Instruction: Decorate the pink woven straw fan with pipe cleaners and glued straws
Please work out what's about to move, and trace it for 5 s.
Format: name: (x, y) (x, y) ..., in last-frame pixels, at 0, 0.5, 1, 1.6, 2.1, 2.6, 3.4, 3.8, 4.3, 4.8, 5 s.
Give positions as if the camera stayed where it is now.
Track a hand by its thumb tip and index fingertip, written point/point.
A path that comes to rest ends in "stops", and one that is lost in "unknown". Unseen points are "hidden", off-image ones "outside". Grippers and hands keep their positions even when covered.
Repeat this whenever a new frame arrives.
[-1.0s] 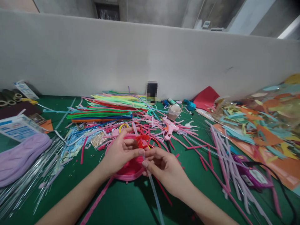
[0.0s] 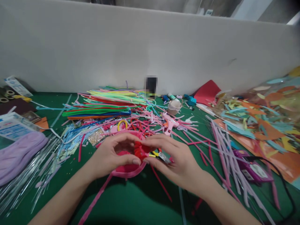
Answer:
red pipe cleaner: (139, 151) (146, 157) (142, 161) (142, 161) (145, 157) (142, 151) (144, 150) (144, 150) (145, 146) (161, 199) (148, 189)
left hand: (143, 161)/(142, 143) (146, 152)/(145, 146) (148, 150)/(144, 154) (148, 149)/(144, 153) (151, 159)/(149, 148) (143, 147)/(143, 140) (143, 153)/(145, 147) (145, 153)/(146, 149) (143, 146)/(144, 148) (142, 165)/(149, 169) (142, 157)/(145, 159)
right hand: (145, 159)/(141, 144) (150, 154)/(144, 149) (147, 152)/(148, 150) (162, 163)/(157, 150) (147, 160)/(148, 155) (148, 162)/(142, 147) (149, 156)/(147, 150) (150, 154)/(146, 154) (153, 151)/(146, 147) (151, 170)/(150, 174) (147, 162)/(144, 164)

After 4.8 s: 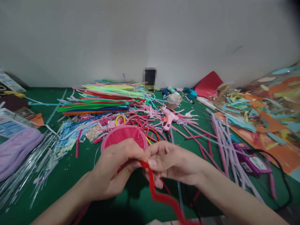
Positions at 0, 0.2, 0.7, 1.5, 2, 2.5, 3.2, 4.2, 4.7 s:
red pipe cleaner: (157, 196) (145, 185) (149, 131) (145, 132) (142, 144) (145, 145) (142, 141) stops
left hand: (138, 161)/(145, 165) (139, 153)/(141, 155) (139, 144)/(140, 147) (141, 144)/(137, 137) (142, 146)/(142, 143) (143, 148)/(142, 151) (139, 144)/(140, 146) (141, 146)/(143, 148) (140, 147)/(145, 149)
right hand: (146, 167)/(147, 170) (144, 158)/(141, 160) (146, 148)/(143, 149) (151, 139)/(159, 127) (144, 148)/(143, 142) (145, 148)/(144, 145) (144, 144)/(142, 143) (148, 149)/(143, 149) (145, 144)/(144, 143)

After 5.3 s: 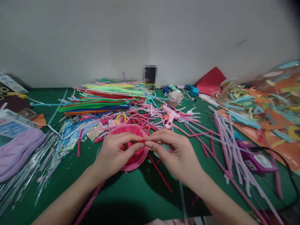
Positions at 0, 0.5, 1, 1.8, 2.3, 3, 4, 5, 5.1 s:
red pipe cleaner: (143, 141) (143, 141) (141, 141) (143, 134) (144, 134) (146, 132) (149, 130) (141, 136) (142, 136)
left hand: (144, 144)/(145, 144) (143, 144)/(143, 148) (139, 148)/(143, 148) (140, 138)/(141, 139) (142, 140)/(143, 141) (145, 142)/(147, 140) (143, 145)/(147, 146) (146, 140)/(144, 147) (147, 142)/(144, 147)
right hand: (147, 142)/(143, 144) (146, 145)/(146, 144) (144, 141)/(143, 146) (145, 139)/(144, 142) (147, 138)/(145, 141) (148, 139)/(147, 142) (150, 142)/(150, 149) stops

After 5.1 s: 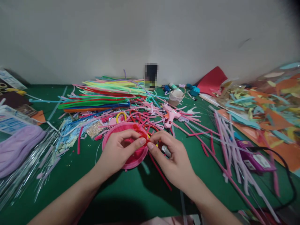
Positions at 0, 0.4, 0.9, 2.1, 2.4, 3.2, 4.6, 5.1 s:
red pipe cleaner: (143, 134) (143, 136) (144, 135) (144, 126) (143, 126) (142, 132) (141, 127) (141, 125)
left hand: (148, 140)/(145, 145) (148, 145)/(147, 150) (145, 139)/(147, 141) (139, 135)/(138, 139) (137, 127)/(136, 137) (139, 133)/(139, 136) (142, 134)/(139, 138) (142, 131)/(138, 133)
right hand: (150, 143)/(149, 147) (152, 146)/(154, 152) (150, 133)/(151, 140) (150, 128)/(149, 135) (149, 128)/(147, 135) (146, 132)/(145, 140) (141, 132)/(143, 139) (144, 129)/(144, 135)

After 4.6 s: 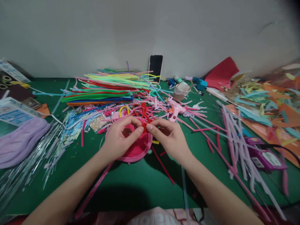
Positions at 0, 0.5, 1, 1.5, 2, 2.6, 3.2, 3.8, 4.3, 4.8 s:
red pipe cleaner: (144, 120) (145, 118) (140, 122) (143, 119) (142, 120) (141, 118) (141, 127) (134, 128) (112, 123) (94, 119)
left hand: (145, 128)/(142, 131) (145, 124)/(141, 127) (141, 130)/(140, 134) (141, 122)/(141, 124) (143, 123)/(140, 127) (148, 128)/(142, 132) (145, 136)/(139, 140) (135, 133)/(132, 138) (110, 112)/(108, 116) (140, 107)/(138, 104)
right hand: (145, 125)/(146, 132) (147, 122)/(148, 129) (142, 130)/(145, 137) (142, 128)/(144, 129) (142, 131)/(143, 130) (145, 124)/(147, 129) (144, 124)/(146, 134) (144, 129)/(144, 129) (158, 117)/(157, 116) (181, 140)/(178, 139)

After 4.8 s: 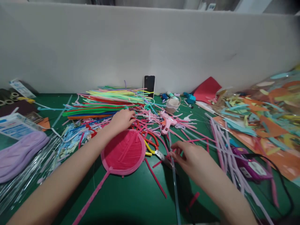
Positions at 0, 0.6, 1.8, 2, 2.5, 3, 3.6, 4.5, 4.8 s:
long translucent glue stick: (176, 191) (175, 180) (163, 157) (163, 155) (161, 159) (162, 168) (159, 170) (163, 145) (154, 142)
long pink pipe cleaner: (136, 116) (136, 110) (125, 165) (125, 164) (109, 170) (123, 174) (120, 192) (99, 160) (108, 142)
left hand: (136, 120)/(135, 117) (132, 107)/(133, 106) (133, 137)/(136, 137) (135, 139)/(138, 140) (135, 143)/(136, 147) (139, 148)/(138, 148) (130, 154)/(135, 154) (144, 141)/(142, 149) (139, 148)/(141, 151)
right hand: (174, 152)/(171, 151) (169, 140)/(172, 143) (150, 128)/(149, 131) (150, 128)/(149, 131) (146, 135)/(146, 137) (143, 138)/(143, 139) (141, 142)/(140, 145) (145, 143)/(142, 145) (147, 140)/(143, 141)

